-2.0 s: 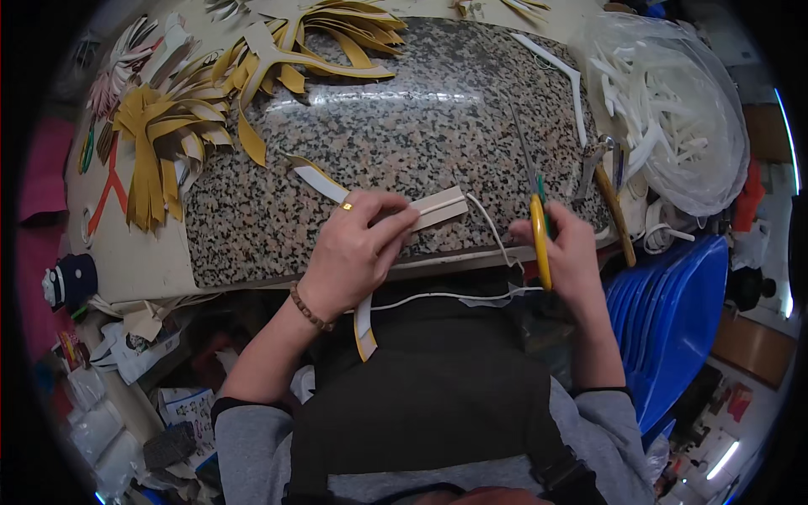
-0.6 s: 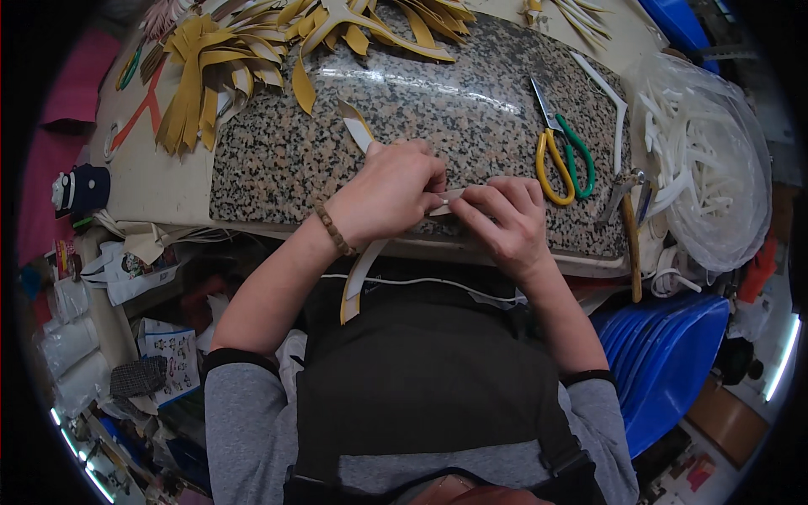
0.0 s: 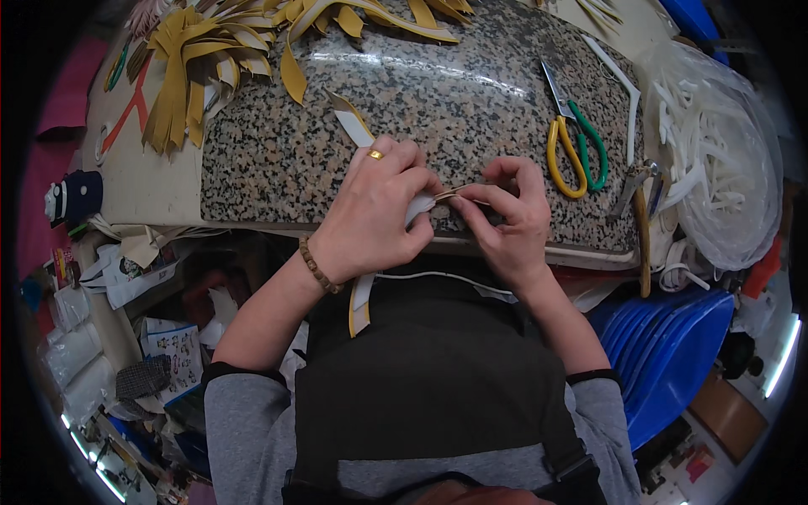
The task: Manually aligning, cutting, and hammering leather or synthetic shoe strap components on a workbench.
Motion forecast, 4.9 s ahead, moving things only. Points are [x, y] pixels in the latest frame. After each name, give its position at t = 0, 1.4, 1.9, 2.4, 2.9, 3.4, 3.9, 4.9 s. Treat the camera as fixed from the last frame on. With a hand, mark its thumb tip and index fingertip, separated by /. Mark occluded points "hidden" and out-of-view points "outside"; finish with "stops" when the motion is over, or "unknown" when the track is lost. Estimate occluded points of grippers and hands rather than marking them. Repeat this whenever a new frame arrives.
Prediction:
yellow Y-shaped strap with white lining: [427, 202] [439, 197] [445, 197] [456, 195] [466, 196] [435, 199] [445, 197] [447, 176]
left hand: [426, 210]/[428, 195] [443, 203]/[443, 194] [455, 200]/[459, 188] [463, 202]/[464, 195] [464, 202]/[472, 192] [430, 201]/[431, 192] [431, 201]/[438, 193] [432, 187]/[437, 156]
right hand: [460, 203]/[466, 195] [484, 204]/[493, 191] [486, 206]/[495, 192] [485, 207]/[493, 190] [483, 205]/[495, 187] [461, 208]/[468, 188] [469, 202]/[484, 188] [629, 209]/[642, 192]

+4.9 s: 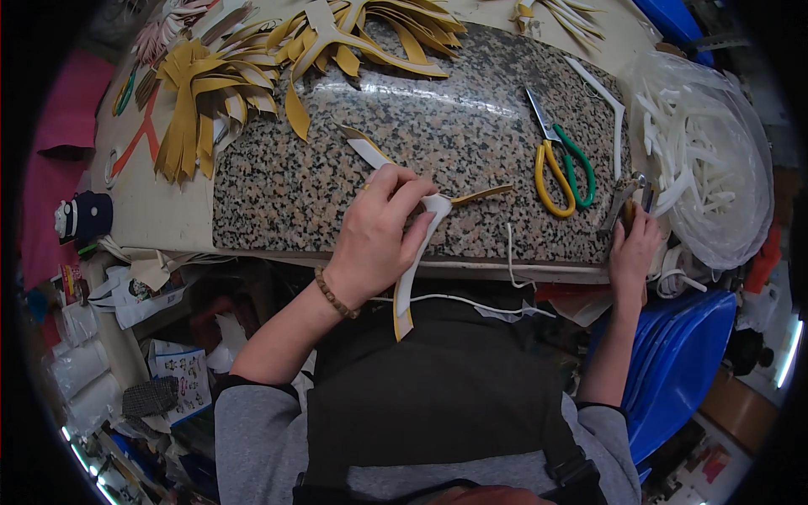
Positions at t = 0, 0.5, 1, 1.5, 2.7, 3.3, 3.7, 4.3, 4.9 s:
hammer with wooden handle: [629, 215] [592, 225] [509, 206] [497, 195] [532, 239] [488, 247] [492, 233] [499, 241] [487, 224]
yellow Y-shaped strap with white lining: [441, 205] [436, 204] [436, 206] [432, 205] [435, 214] [433, 210] [423, 214] [428, 212] [416, 215]
left hand: [427, 215]/[430, 187] [433, 226]/[442, 198] [437, 229]/[442, 201] [430, 224]/[435, 194] [436, 223]/[436, 204] [434, 204]/[422, 207] [428, 219]/[418, 213] [425, 210]/[413, 213] [402, 210]/[391, 208]
right hand: [621, 221]/[632, 204] [586, 234]/[586, 215] [492, 217]/[486, 189] [480, 209]/[481, 195] [513, 240]/[503, 208] [493, 241]/[465, 206] [491, 234]/[463, 200] [477, 226]/[468, 203] [473, 222]/[464, 202]

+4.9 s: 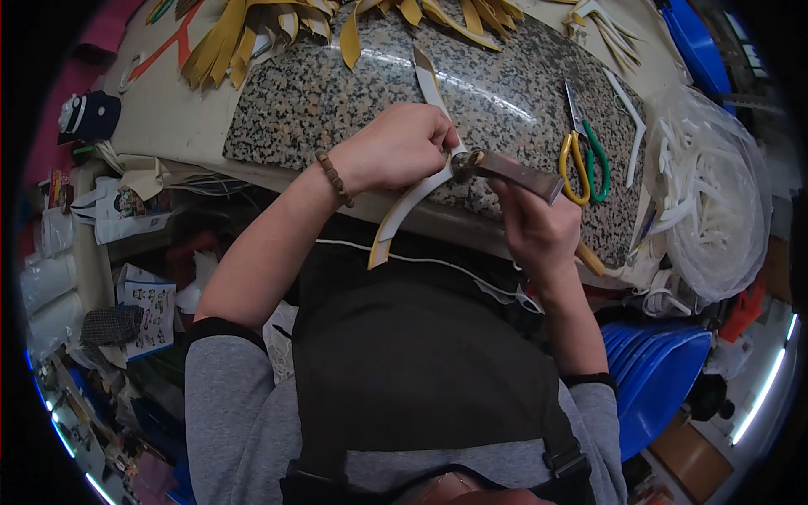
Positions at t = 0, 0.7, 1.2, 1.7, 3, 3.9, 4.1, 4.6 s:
hammer with wooden handle: [520, 183] [622, 227] [616, 222] [636, 232] stops
yellow Y-shaped strap with white lining: [454, 159] [545, 86] outside [594, 0] stops
yellow Y-shaped strap with beige stem: outside outside outside outside [475, 109] [466, 123] [464, 133] [474, 114]
left hand: [430, 162]/[420, 156] [465, 89]/[476, 73] [579, 8]/outside [378, 15]/outside [427, 141]/[456, 121] [421, 139]/[448, 126] [422, 147]/[453, 131] [426, 128]/[459, 118]
right hand: [499, 186]/[497, 163] [613, 217]/[626, 208] [603, 218]/[618, 209] [607, 209]/[612, 198] [478, 132]/[477, 121] [462, 137]/[457, 119] [462, 143]/[459, 127] [485, 104]/[487, 90]

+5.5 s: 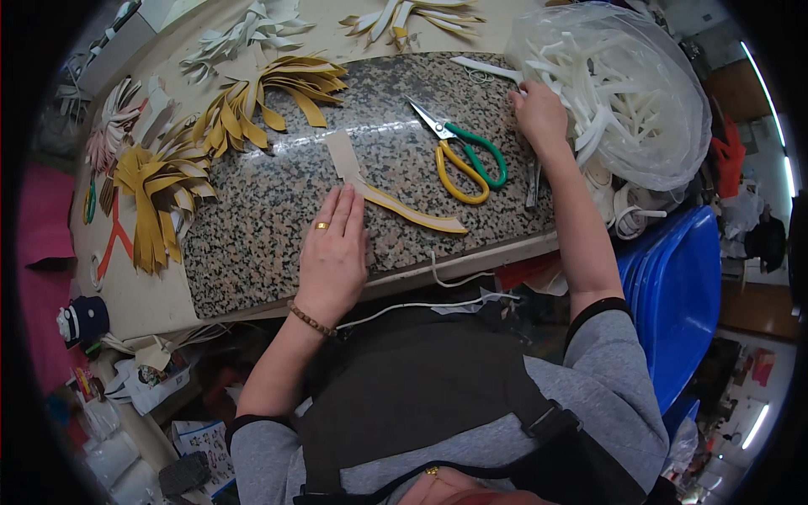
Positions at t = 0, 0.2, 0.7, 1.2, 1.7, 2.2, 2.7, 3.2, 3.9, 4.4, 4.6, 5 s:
yellow Y-shaped strap with beige stem: [355, 184] [355, 185] [338, 170] [338, 170] [338, 170] [338, 170] [338, 170] [338, 170] [338, 170] [345, 173] [346, 170] [351, 169]
white V-shaped lining strip: [518, 77] [504, 80] [473, 110] [399, 188] [230, 199] [321, 213] [331, 190] [348, 184] [348, 180] [354, 180] stops
left hand: [357, 234]/[356, 194] [331, 233]/[353, 198] [402, 176]/[395, 120] [375, 213]/[388, 209] [246, 207]/[251, 184] [354, 199]/[350, 216] [335, 197]/[341, 196] [347, 201]/[342, 194] [346, 196]/[344, 191] [344, 216]/[360, 185] [341, 218]/[361, 183] [350, 233]/[393, 204]
right hand: [506, 100]/[517, 98] [509, 100]/[519, 97] [458, 149]/[458, 134] [399, 231]/[394, 210] [520, 294]/[518, 301] [404, 201]/[406, 188] [372, 189]/[375, 190] [382, 192]/[388, 197] [381, 195]/[389, 203] [402, 213]/[408, 216] [417, 219]/[422, 223] [440, 229]/[446, 233]

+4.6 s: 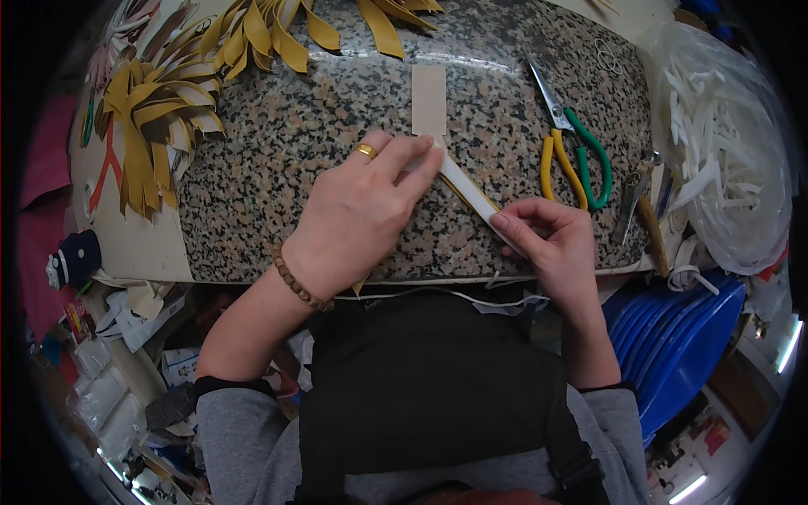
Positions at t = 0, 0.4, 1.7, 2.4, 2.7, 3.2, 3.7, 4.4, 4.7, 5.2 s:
yellow Y-shaped strap with beige stem: [432, 144] [439, 143] [408, 157] [386, 163] [374, 179] [359, 198] [350, 204] [417, 173] [414, 173] [397, 236]
white V-shaped lining strip: [438, 150] [427, 145] [407, 170] [378, 199] [374, 201] [348, 224] [333, 228] [423, 148] [412, 153] [398, 206]
long white cord: [492, 300] [492, 300] [492, 300] [492, 300] [492, 300] [492, 300] [492, 300] [492, 300] [496, 278] [460, 223]
left hand: [398, 189]/[436, 150] [405, 212]/[472, 189] [345, 232]/[362, 207] [344, 240]/[357, 215] [344, 245]/[350, 221] [346, 266]/[343, 230] [328, 281]/[320, 247] [416, 184]/[423, 154] [381, 158]/[400, 142] [381, 235]/[397, 213]
right hand: [494, 215]/[495, 216] [514, 231]/[517, 234] [412, 164]/[416, 149] [397, 188]/[407, 165] [389, 199]/[403, 174] [366, 212]/[386, 184] [355, 222]/[373, 193] [526, 267]/[547, 265] [494, 275]/[504, 280] [463, 219]/[464, 207]

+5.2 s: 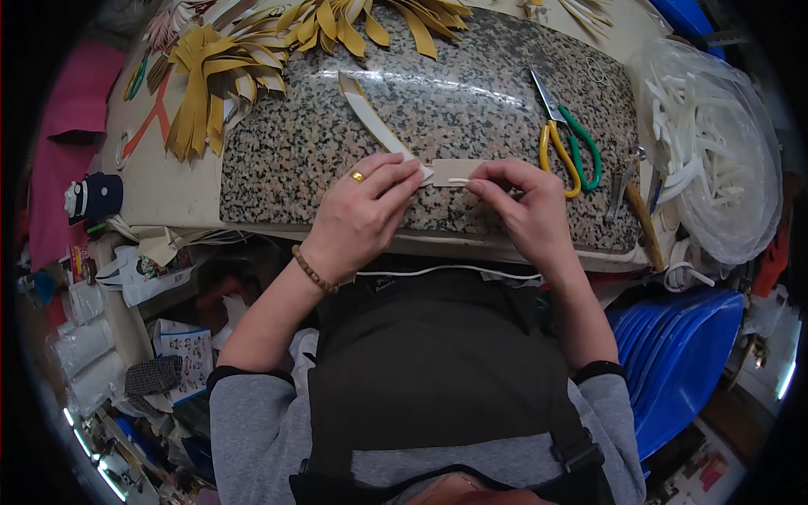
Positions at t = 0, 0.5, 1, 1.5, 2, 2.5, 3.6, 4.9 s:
scissors with yellow and green handles: [561, 130] [561, 130] [561, 130] [561, 130] [594, 147] [514, 254] [566, 125] [566, 125]
yellow Y-shaped strap with beige stem: [423, 173] [420, 175] [417, 177] [424, 173] [434, 183] [436, 181] [447, 188] [432, 199]
white V-shaped lining strip: [420, 172] [418, 174] [413, 174] [376, 130] [379, 147] [378, 143] [374, 138] [426, 201]
long white cord: [472, 182] [446, 174] [494, 177] [497, 170] [541, 198] [544, 199] [538, 184] [538, 184]
left hand: [403, 197]/[420, 177] [403, 212]/[421, 183] [407, 212]/[429, 193] [415, 199]/[448, 175] [437, 198]/[453, 183] [440, 197]/[449, 184] [439, 185]/[437, 169] [435, 203]/[434, 186]
right hand: [474, 186]/[475, 179] [454, 176]/[457, 174] [504, 186]/[510, 183] [508, 167]/[519, 164] [573, 182]/[592, 170] [483, 290]/[498, 283] [498, 223]/[499, 209] [459, 202]/[465, 193]

